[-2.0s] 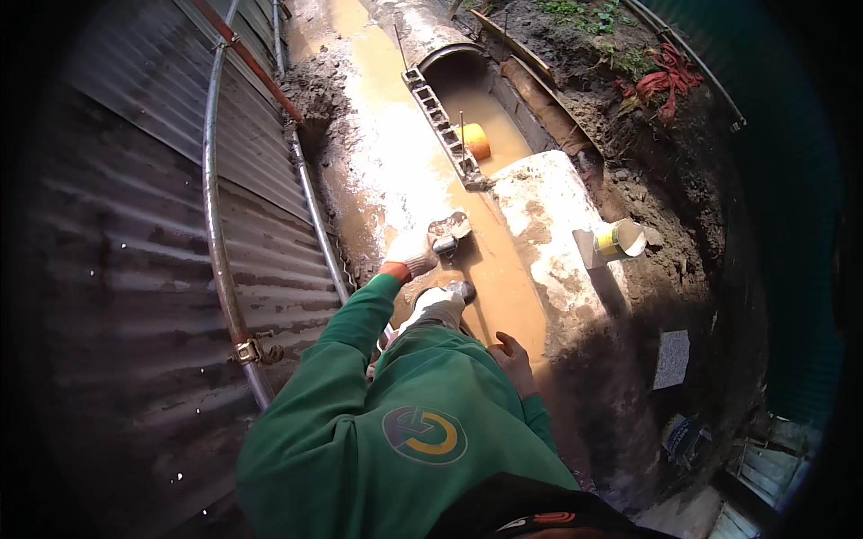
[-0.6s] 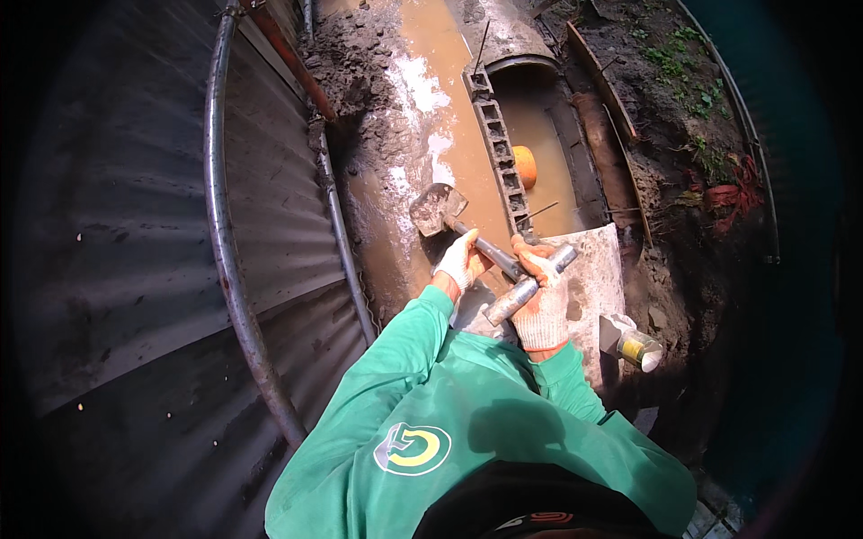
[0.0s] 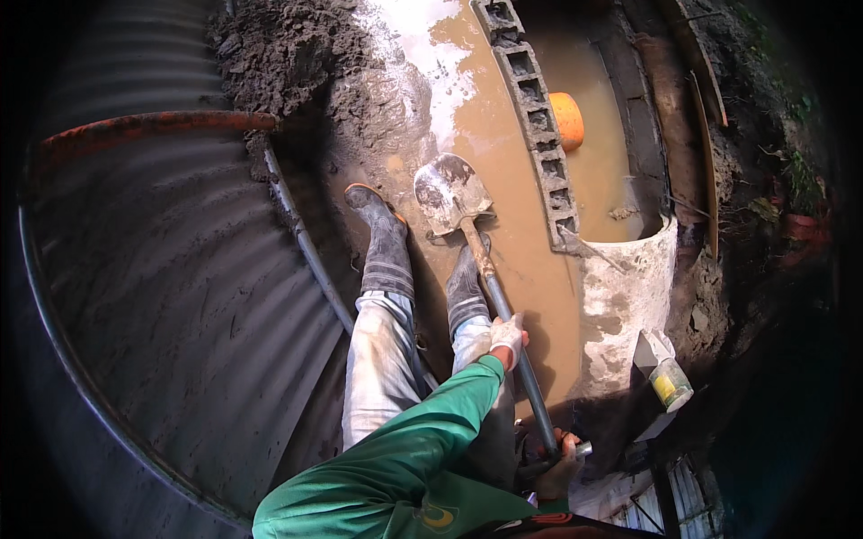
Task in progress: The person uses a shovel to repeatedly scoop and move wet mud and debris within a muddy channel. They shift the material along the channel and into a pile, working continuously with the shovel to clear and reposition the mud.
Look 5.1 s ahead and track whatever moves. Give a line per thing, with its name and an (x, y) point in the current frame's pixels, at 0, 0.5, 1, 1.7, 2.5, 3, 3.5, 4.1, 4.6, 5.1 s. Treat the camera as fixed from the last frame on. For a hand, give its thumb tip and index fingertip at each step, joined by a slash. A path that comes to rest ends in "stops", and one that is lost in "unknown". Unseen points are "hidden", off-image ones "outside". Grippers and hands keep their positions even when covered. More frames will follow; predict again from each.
metal shovel with T-handle: (488, 275) (450, 246) (441, 240) (385, 147) (447, 238) (440, 262) (275, 152) (395, 233) (431, 251) (387, 176)
left hand: (520, 314)/(511, 319) (480, 290)/(477, 295) (472, 276)/(469, 282) (406, 189)/(400, 198) (472, 278)/(465, 286) (476, 287)/(470, 295) (344, 220)/(321, 220) (419, 228)/(418, 244) (452, 258)/(447, 271) (408, 187)/(404, 194)
right hand: (573, 434)/(568, 436) (530, 438)/(523, 437) (525, 419)/(516, 421) (408, 361)/(411, 356) (471, 437)/(482, 430) (506, 469)/(520, 453) (443, 391)/(404, 387) (526, 428)/(520, 423) (507, 422)/(502, 421) (470, 320)/(461, 321)

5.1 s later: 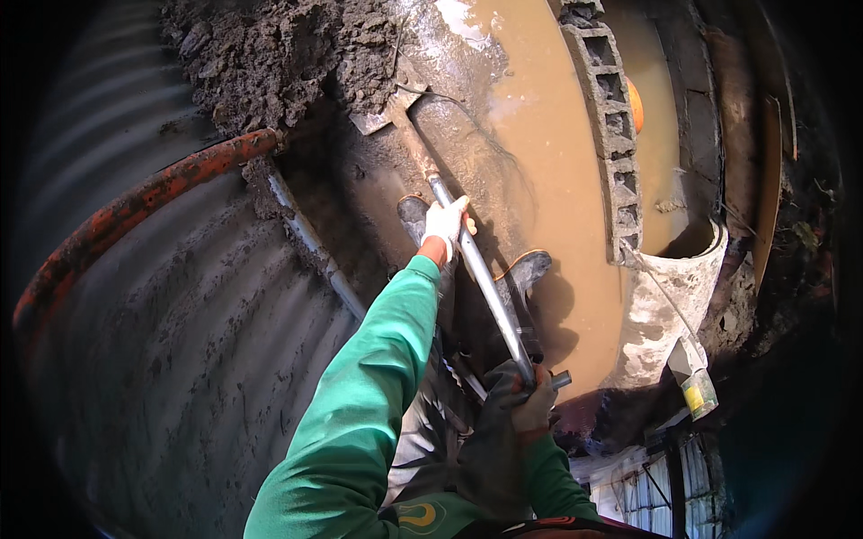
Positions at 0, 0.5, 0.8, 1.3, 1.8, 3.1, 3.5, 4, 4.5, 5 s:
metal shovel with T-handle: (438, 186) (452, 180) (451, 180) (477, 218) (498, 310) (629, 399) (537, 341) (538, 235) (453, 107) (475, 215)
left hand: (465, 198)/(460, 207) (454, 208)/(451, 218) (454, 161)/(456, 177) (472, 193)/(469, 210) (487, 254)/(483, 283) (636, 374)/(626, 392) (532, 283)/(523, 301) (549, 235)/(544, 243) (477, 109)/(473, 114) (466, 184)/(460, 202)
right hand: (544, 370)/(533, 371) (570, 343)/(561, 347) (575, 356)/(570, 360) (595, 383)/(583, 394) (564, 442)/(553, 447) (579, 496)/(570, 498) (564, 524)/(563, 512) (621, 467)/(612, 455) (569, 284)/(559, 286) (569, 391)/(561, 396)

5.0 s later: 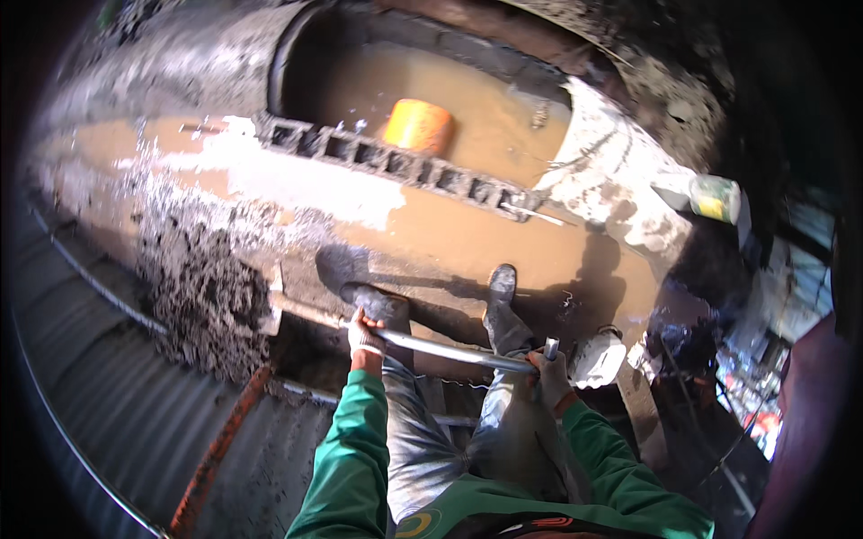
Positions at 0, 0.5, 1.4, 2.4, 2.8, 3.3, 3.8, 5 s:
metal shovel with T-handle: (357, 327) (542, 336) (433, 320) (344, 278) (349, 285) (477, 339) (630, 253) (274, 268)
left hand: (359, 307)/(362, 320) (579, 336)/(567, 337) (442, 301)/(448, 309) (363, 266)/(365, 268) (375, 275)/(378, 279) (518, 338)/(513, 343) (676, 301)/(666, 298) (292, 256)/(296, 262)
right hand: (534, 354)/(530, 362) (597, 448)/(592, 449) (601, 416)/(596, 405) (484, 270)/(486, 278) (514, 301)/(515, 309) (606, 425)/(601, 427) (652, 398)/(645, 405) (391, 298)/(386, 302)

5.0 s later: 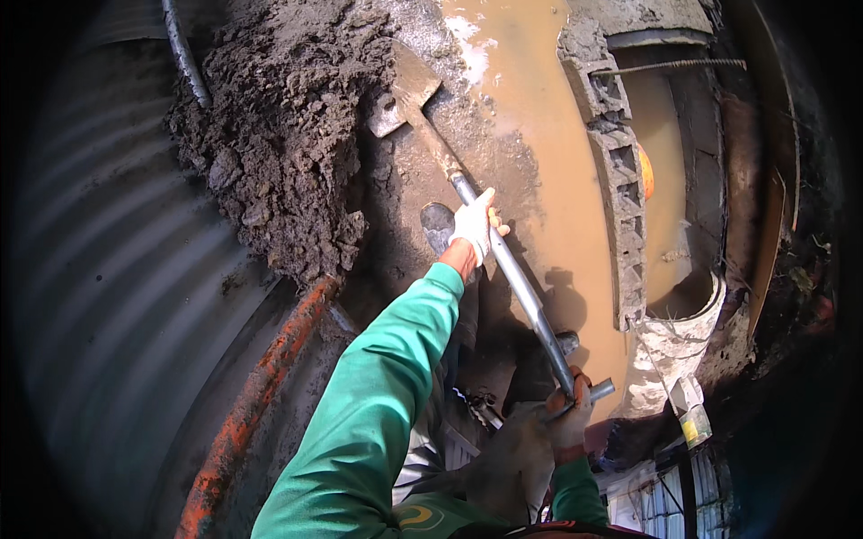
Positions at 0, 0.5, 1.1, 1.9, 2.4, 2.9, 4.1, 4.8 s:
metal shovel with T-handle: (462, 185) (492, 234) (580, 418) (691, 423) (567, 356) (451, 200) (570, 419) (704, 433)
left hand: (490, 193)/(488, 204) (508, 234)/(504, 250) (582, 427)/(575, 429) (679, 434)/(669, 431) (565, 336)/(560, 347) (481, 204)/(476, 215) (568, 418)/(564, 429) (688, 449)/(682, 450)
right hand: (582, 375)/(570, 369) (571, 390)/(560, 390) (526, 506)/(519, 505) (589, 509)/(587, 503) (600, 501)/(604, 488) (582, 383)/(574, 377) (526, 498)/(520, 498) (592, 495)/(587, 495)

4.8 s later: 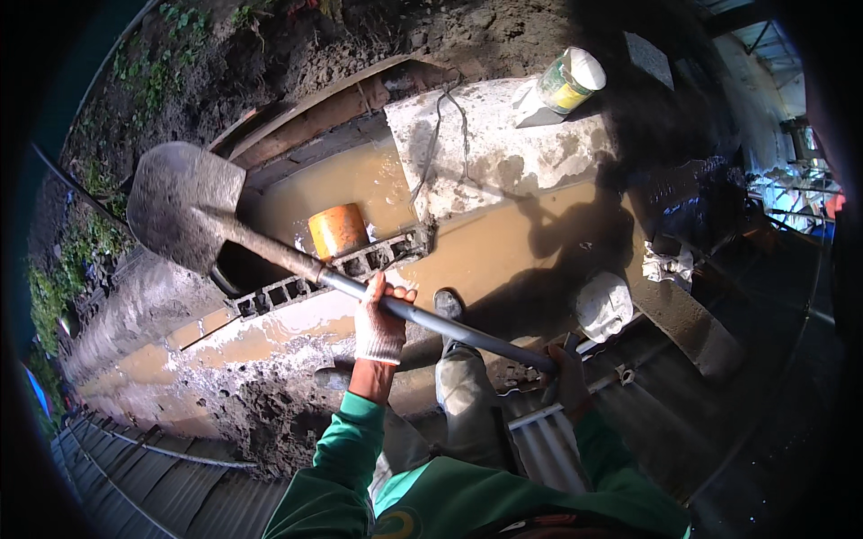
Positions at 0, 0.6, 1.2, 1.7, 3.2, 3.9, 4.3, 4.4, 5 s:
metal shovel with T-handle: (332, 278) (342, 385) (280, 413) (313, 393) (348, 313) (324, 385) (274, 418) (283, 411) (337, 391)
left hand: (375, 276)/(379, 285) (365, 364)/(369, 372) (292, 395)/(293, 400) (321, 378)/(325, 384) (386, 307)/(388, 318) (348, 363)/(351, 368) (292, 403)/(294, 407) (296, 398)/(299, 401) (355, 376)/(358, 378)
right hand: (553, 348)/(546, 357) (443, 408)/(445, 397) (312, 414)/(316, 411) (384, 358)/(389, 362) (546, 367)/(543, 372) (387, 417)/(388, 404) (317, 428)/(321, 422) (327, 407)/(333, 406) (429, 367)/(431, 371)

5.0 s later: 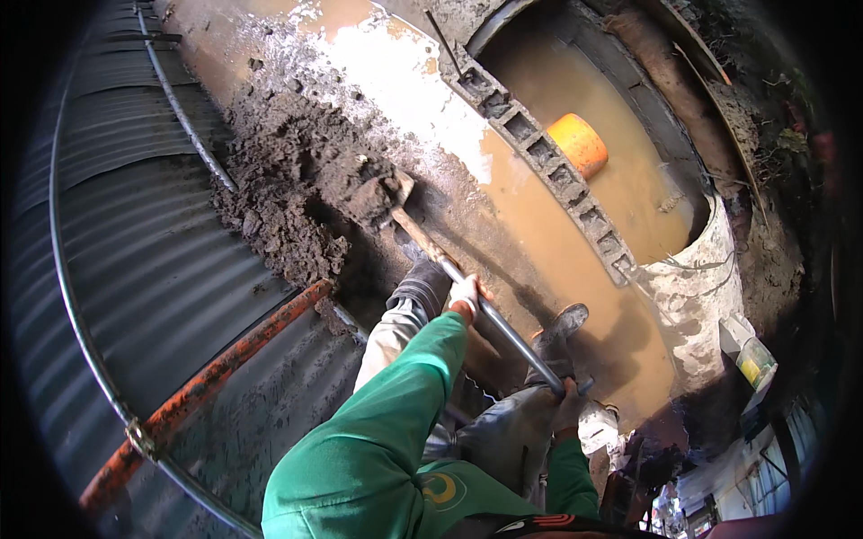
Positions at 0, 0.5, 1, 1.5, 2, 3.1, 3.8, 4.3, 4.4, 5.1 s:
metal shovel with T-handle: (448, 265) (577, 342) (721, 332) (520, 300) (385, 200) (435, 271) (710, 366) (657, 344) (607, 339) (452, 263)
left hand: (477, 275)/(477, 282) (597, 378)/(589, 374) (720, 387)/(715, 377) (539, 298)/(538, 309) (422, 202)/(423, 211) (470, 279)/(467, 289) (704, 412)/(702, 404) (652, 344)/(643, 360) (602, 329)/(595, 347) (491, 269)/(492, 276)
right hand: (570, 379)/(565, 383) (549, 471)/(544, 472) (650, 471)/(642, 474) (617, 454)/(611, 444) (493, 332)/(482, 333) (574, 388)/(572, 386) (607, 484)/(603, 484) (637, 482)/(631, 472) (621, 487)/(618, 472) (574, 394)/(570, 379)

